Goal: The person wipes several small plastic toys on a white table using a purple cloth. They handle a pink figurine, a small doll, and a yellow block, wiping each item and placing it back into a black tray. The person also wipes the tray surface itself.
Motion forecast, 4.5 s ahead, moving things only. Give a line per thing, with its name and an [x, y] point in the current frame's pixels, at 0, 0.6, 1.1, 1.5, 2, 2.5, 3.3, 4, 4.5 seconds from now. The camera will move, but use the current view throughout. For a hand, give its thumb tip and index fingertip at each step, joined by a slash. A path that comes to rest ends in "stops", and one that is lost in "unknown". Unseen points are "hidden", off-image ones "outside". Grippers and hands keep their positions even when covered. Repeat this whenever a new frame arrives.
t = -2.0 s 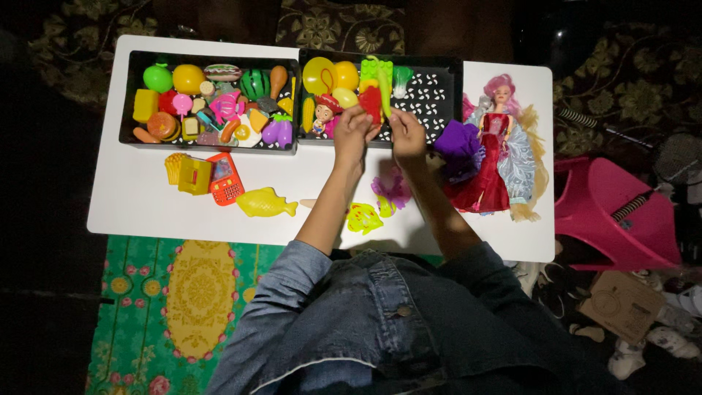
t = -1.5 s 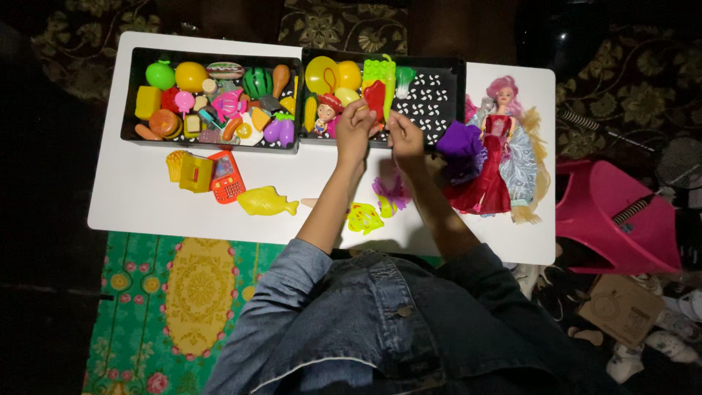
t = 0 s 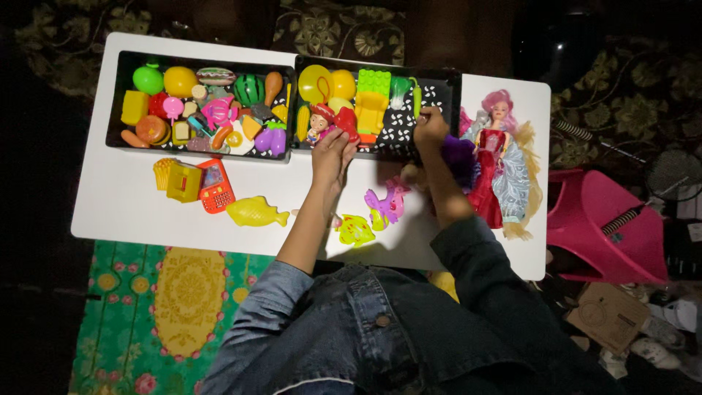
red plastic toy meat: [347, 123] [354, 128] [352, 128] [351, 129] [350, 129] [374, 124] [396, 124] [388, 122] hidden
purple pony with yellow-green mane: [385, 204] [385, 204] [385, 204] [385, 204] [385, 204] [385, 204] [391, 202] [377, 167] [363, 117]
left hand: [345, 137]/[344, 130] [352, 140]/[351, 133] [351, 141]/[351, 135] [349, 141]/[348, 135] [348, 141]/[348, 135] [371, 138]/[370, 126] [384, 209]/[377, 183] [367, 168]/[366, 163] [361, 130]/[355, 122]
right hand: [422, 115]/[424, 111] [412, 121]/[421, 117] [412, 116]/[425, 112] [419, 115]/[430, 104] [422, 114]/[430, 94] [383, 126]/[381, 112] [405, 117]/[411, 115] [407, 140]/[406, 137] [376, 90]/[370, 88]

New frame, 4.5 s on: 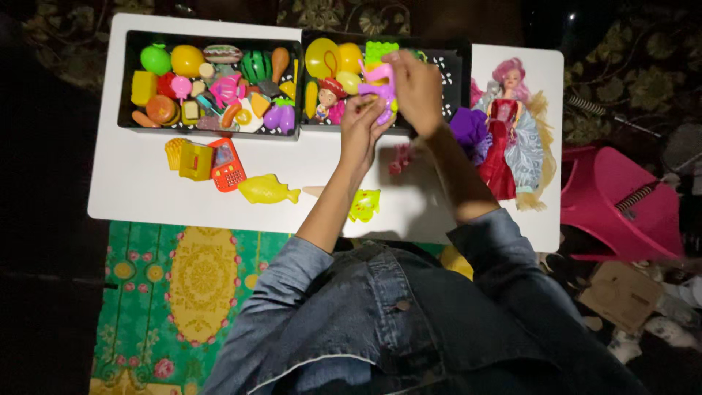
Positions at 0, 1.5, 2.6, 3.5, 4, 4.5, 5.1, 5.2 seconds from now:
purple pony with yellow-green mane: [380, 93] [389, 76] [369, 65] [381, 70] [380, 71] [374, 81] [376, 76] [366, 76]
left hand: [380, 103]/[373, 95] [386, 89]/[382, 72] [366, 87]/[363, 75] [346, 82]/[359, 78] [356, 75]/[359, 68] [336, 79]/[351, 81] [362, 90]/[351, 73] [358, 84]/[342, 64]
right hand: [395, 59]/[388, 58] [406, 61]/[398, 34] [378, 80]/[378, 75] [391, 79]/[399, 62] [391, 79]/[390, 75] [385, 90]/[386, 80] [387, 86]/[393, 74] [377, 91]/[384, 78]

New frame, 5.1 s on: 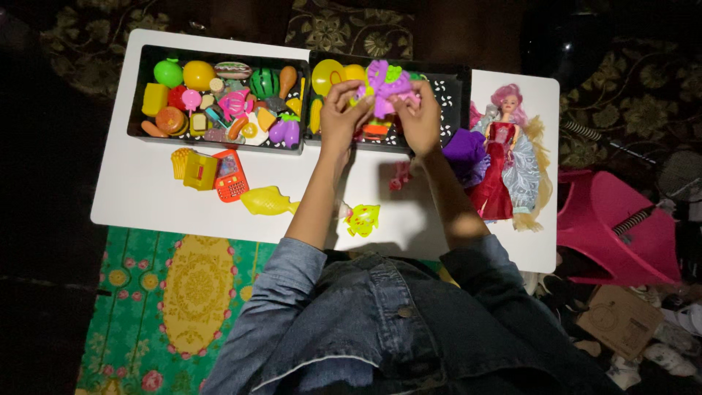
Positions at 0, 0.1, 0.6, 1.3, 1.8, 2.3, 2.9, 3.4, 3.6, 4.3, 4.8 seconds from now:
purple pony with yellow-green mane: [383, 88] [373, 87] [391, 87] [382, 96] [382, 97] [374, 98] [381, 96] [379, 91] [363, 93] [363, 99] [375, 97]
left hand: [369, 101]/[359, 84] [364, 94]/[350, 76] [373, 100]/[363, 70] [371, 103]/[372, 92] [369, 100]/[374, 95] [360, 100]/[362, 91] [341, 87]/[358, 78] [313, 87]/[361, 72] [310, 85]/[362, 72] [305, 97]/[352, 83] [333, 88]/[370, 80]
right hand: [392, 97]/[398, 87] [382, 102]/[389, 90] [384, 103]/[395, 86] [396, 93]/[391, 85] [393, 98]/[389, 90] [390, 99]/[386, 96] [388, 103]/[393, 81] [387, 93]/[392, 68] [380, 102]/[377, 77] [368, 105]/[370, 81] [385, 99]/[381, 81]

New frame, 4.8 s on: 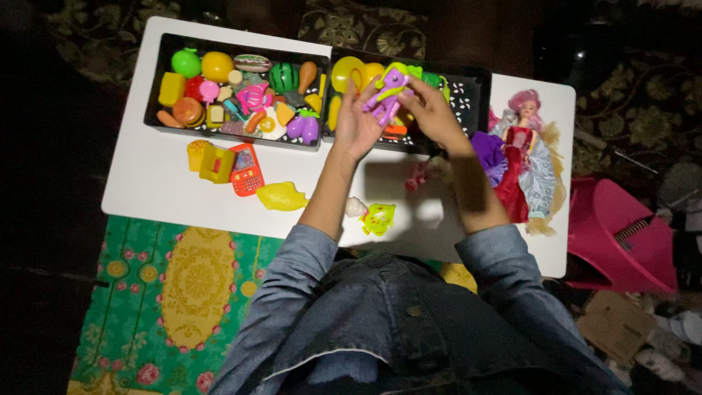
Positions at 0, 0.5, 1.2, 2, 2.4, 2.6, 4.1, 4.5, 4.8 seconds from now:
purple pony with yellow-green mane: [388, 93] [412, 89] [396, 91] [395, 94] [388, 98] [397, 95] [398, 97] [390, 105] [393, 102]
left hand: [347, 81]/[384, 76] [415, 102]/[406, 66] [384, 100]/[378, 69] [385, 92]/[380, 74] [386, 92]/[382, 72] [381, 91]/[384, 68] [376, 93]/[377, 73] [377, 99]/[377, 77] [373, 94]/[376, 86]
right hand: [399, 96]/[395, 77] [428, 78]/[416, 68] [416, 95]/[418, 85] [408, 100]/[410, 91] [399, 111]/[400, 102] [409, 105]/[409, 94] [408, 104]/[413, 95] [411, 102]/[413, 96] [413, 99]/[419, 83]

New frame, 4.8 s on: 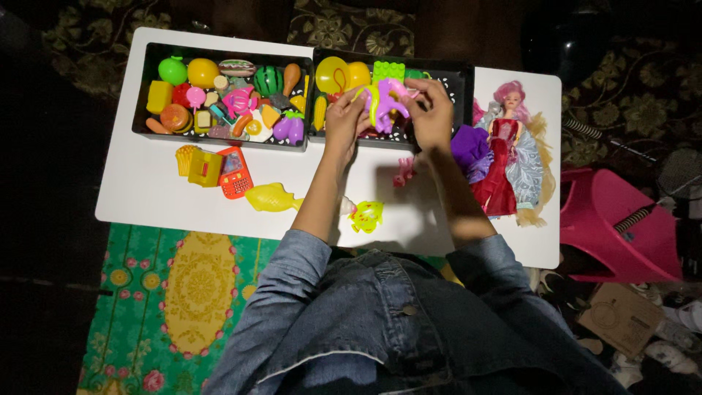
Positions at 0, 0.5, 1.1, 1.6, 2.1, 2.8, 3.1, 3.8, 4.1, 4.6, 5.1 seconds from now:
purple pony with yellow-green mane: [385, 103] [389, 107] [399, 114] [452, 94] [452, 98] [450, 96] [441, 87] stops
small pink pony figurine: [405, 172] [405, 172] [405, 172] [405, 172] [412, 175] [406, 170] [398, 109] [395, 108] [394, 110] [396, 110] [383, 109]
left hand: [364, 96]/[367, 88] [375, 97]/[372, 97] [402, 98]/[399, 92] [414, 105]/[415, 98] [416, 173]/[412, 159] [406, 186]/[406, 162] [404, 129]/[395, 98] [384, 120]/[386, 104] [394, 124]/[390, 117] [385, 114]/[384, 105] [375, 105]/[381, 105]
right hand: [404, 99]/[409, 83] [405, 103]/[407, 87] [412, 111]/[415, 92] [461, 91]/[466, 71] [455, 97]/[459, 78] [461, 101]/[466, 73] [415, 106]/[412, 99] [409, 99]/[406, 96] [404, 99]/[400, 94] [404, 97]/[397, 98] [397, 105]/[392, 105]

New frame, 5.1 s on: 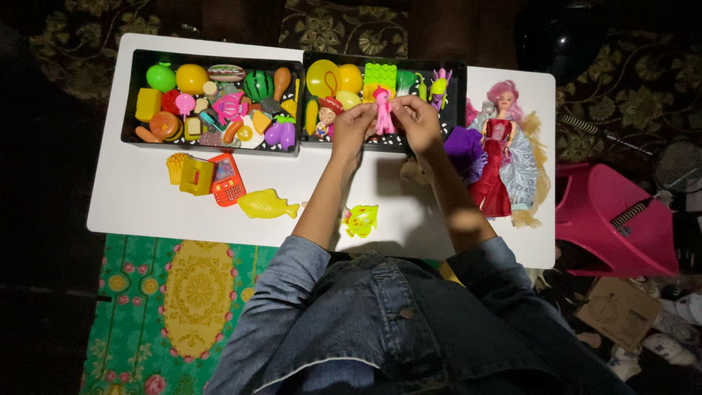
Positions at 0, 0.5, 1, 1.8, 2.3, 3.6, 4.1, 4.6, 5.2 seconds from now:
left hand: [375, 108]/[380, 107] [375, 114]/[375, 107] [374, 116]/[375, 116] [368, 117]/[371, 109] [373, 106]/[377, 104] [368, 113]/[371, 108] [368, 108]/[372, 105] [366, 111]/[370, 109] [360, 106]/[373, 105]

